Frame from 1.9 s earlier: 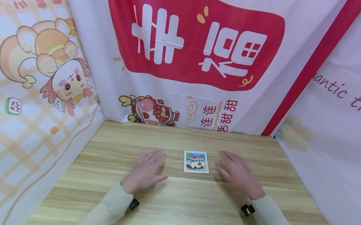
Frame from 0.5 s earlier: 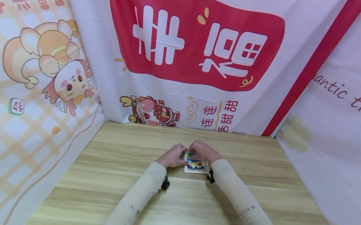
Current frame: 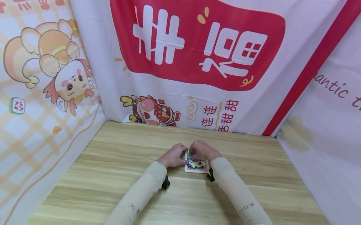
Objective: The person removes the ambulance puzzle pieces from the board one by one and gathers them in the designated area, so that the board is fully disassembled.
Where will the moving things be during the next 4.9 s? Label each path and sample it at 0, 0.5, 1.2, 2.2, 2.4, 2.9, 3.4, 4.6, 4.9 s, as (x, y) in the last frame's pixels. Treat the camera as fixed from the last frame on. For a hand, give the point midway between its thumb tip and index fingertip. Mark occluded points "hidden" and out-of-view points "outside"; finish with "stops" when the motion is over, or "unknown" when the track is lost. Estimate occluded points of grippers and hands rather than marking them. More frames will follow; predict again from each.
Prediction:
green puzzle piece: (190, 155) (190, 155) (190, 155) (189, 154) (190, 153) (194, 151) (214, 146) (221, 153) (222, 154)
right hand: (188, 157) (189, 157) (189, 156) (188, 155) (189, 153) (194, 148) (213, 143) (220, 151) (218, 151)

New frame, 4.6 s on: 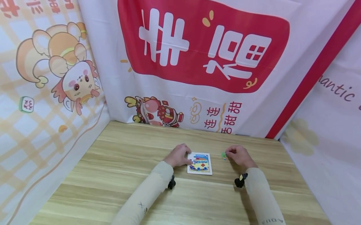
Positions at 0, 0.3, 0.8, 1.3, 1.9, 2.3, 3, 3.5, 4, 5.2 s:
blue and red puzzle piece: (199, 157) (199, 157) (199, 157) (198, 157) (199, 157) (198, 157) (197, 156) (198, 156) (198, 156) (219, 152)
right hand: (223, 152) (221, 153) (203, 155) (197, 158) (196, 159) (196, 158) (198, 158) (198, 157) (197, 158) (218, 151)

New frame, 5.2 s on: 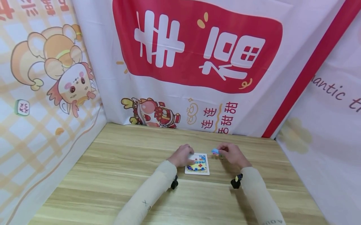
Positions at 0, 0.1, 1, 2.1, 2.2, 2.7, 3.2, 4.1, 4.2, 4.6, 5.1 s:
blue and red puzzle piece: (215, 152) (220, 151) (232, 156) hidden hidden (233, 156) stops
blue and white puzzle piece: (203, 157) (203, 157) (203, 157) (203, 157) (203, 157) (203, 157) (202, 157) (202, 156) (202, 157) (203, 157) (218, 151)
right hand: (215, 151) (220, 150) (232, 154) (210, 155) (205, 157) (199, 158) (200, 159) (200, 158) (200, 157) (201, 154) (216, 149)

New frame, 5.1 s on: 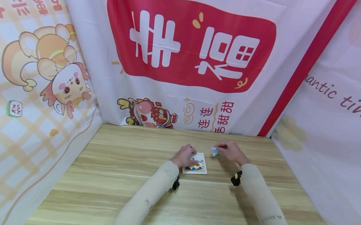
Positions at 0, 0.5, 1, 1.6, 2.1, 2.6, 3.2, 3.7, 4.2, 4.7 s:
blue and white puzzle piece: (214, 151) (239, 151) (239, 155) stops
left hand: (195, 158) (195, 158) (194, 158) (195, 158) (186, 161) stops
right hand: (213, 148) (237, 149) (237, 151) (237, 152) (219, 152) (193, 159) (186, 162) (186, 163) (187, 162) (188, 160)

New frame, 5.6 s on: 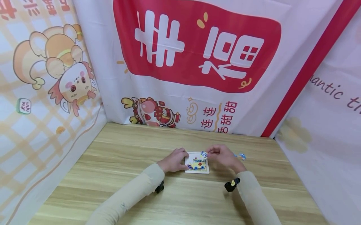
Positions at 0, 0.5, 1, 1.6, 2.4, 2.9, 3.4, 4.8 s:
puzzle piece with ambulance windshield: (204, 154) (219, 156) (223, 162) (223, 163) hidden hidden hidden hidden
yellow puzzle piece with blue windows: (197, 161) (197, 161) (197, 161) (197, 161) (197, 161) (197, 161) (197, 161) (202, 157)
right hand: (204, 154) (219, 155) (222, 160) (221, 160) (196, 159) (196, 160) (196, 159) (202, 153)

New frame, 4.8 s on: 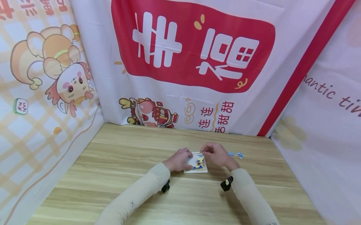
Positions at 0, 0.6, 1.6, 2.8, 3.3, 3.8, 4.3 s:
yellow puzzle piece with blue windows: (200, 156) (229, 155) (232, 163) hidden hidden hidden hidden
right hand: (199, 152) (228, 150) (230, 159) (200, 159) (199, 162) (200, 162) (200, 159)

